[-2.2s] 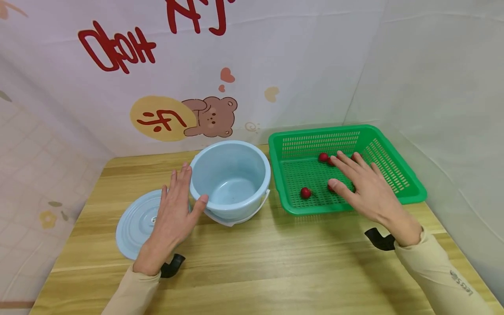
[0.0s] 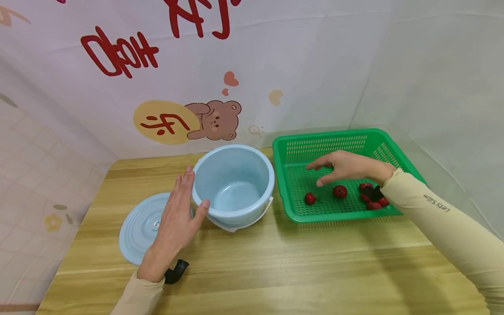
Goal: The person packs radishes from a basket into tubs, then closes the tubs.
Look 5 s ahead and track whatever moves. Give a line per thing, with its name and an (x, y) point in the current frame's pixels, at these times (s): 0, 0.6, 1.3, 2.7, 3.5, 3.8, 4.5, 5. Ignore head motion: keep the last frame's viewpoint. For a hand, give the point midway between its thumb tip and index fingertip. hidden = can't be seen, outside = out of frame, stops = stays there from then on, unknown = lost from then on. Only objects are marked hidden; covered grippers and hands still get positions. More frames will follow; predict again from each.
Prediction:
red radish with green stem: (310, 199) (310, 199) (309, 196) (318, 157) (278, 169) (261, 177) (247, 188) (220, 197)
right hand: (313, 178) (309, 195) (309, 198) (322, 157) (280, 173) (263, 181) (245, 192) (266, 192)

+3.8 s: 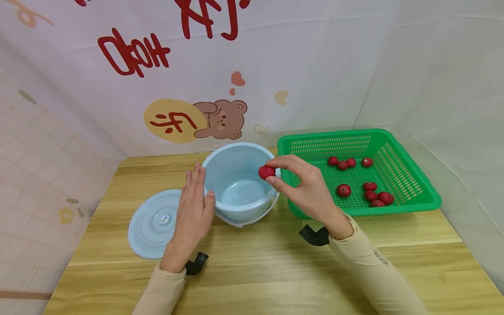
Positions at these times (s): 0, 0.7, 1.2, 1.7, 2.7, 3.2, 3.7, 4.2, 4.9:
red radish with green stem: (266, 172) (252, 184) (226, 193) stops
right hand: (269, 176) (251, 187) (272, 187) (318, 178) (341, 177) (344, 182) (343, 186) (342, 189) (343, 190)

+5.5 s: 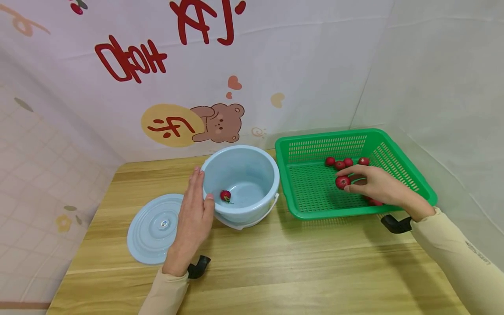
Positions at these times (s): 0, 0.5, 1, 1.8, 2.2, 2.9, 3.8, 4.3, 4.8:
large red radish: (343, 182) (344, 177) (334, 178) (305, 175) (287, 172) (257, 178) (242, 191) stops
right hand: (344, 183) (345, 178) (336, 179) (308, 178) (289, 176) (258, 182) (251, 189) (279, 187) (312, 166)

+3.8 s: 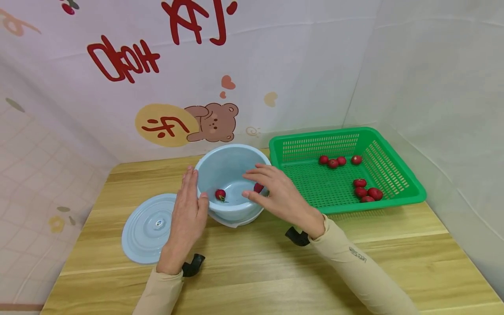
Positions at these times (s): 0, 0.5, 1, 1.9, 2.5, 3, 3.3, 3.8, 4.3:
right hand: (244, 187) (271, 185) (304, 164) (320, 144) (323, 151) (327, 156) (328, 160) (329, 163) (332, 163)

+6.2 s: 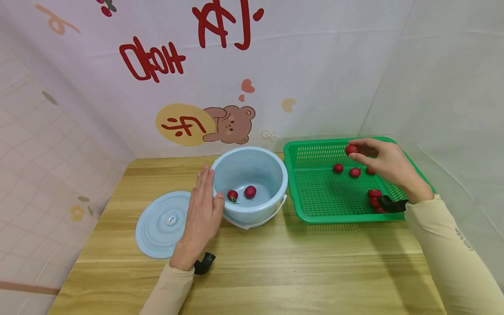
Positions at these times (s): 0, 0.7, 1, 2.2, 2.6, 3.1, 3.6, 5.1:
red radish: (351, 151) (339, 151) (331, 154) (274, 176) (265, 185) (262, 201) hidden hidden
right hand: (352, 151) (341, 152) (332, 156) (274, 179) (263, 188) (261, 190) (272, 191) (332, 151)

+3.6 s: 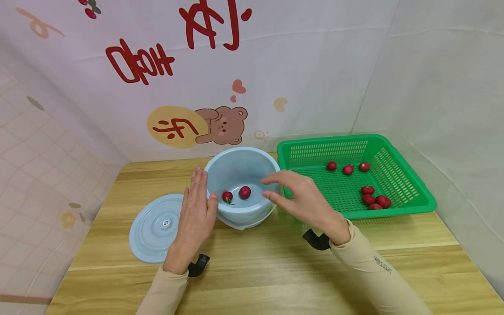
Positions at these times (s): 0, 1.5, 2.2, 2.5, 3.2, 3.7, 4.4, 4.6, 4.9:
right hand: (264, 192) (323, 150) (329, 152) (331, 153) (330, 162) (329, 167) (329, 170) stops

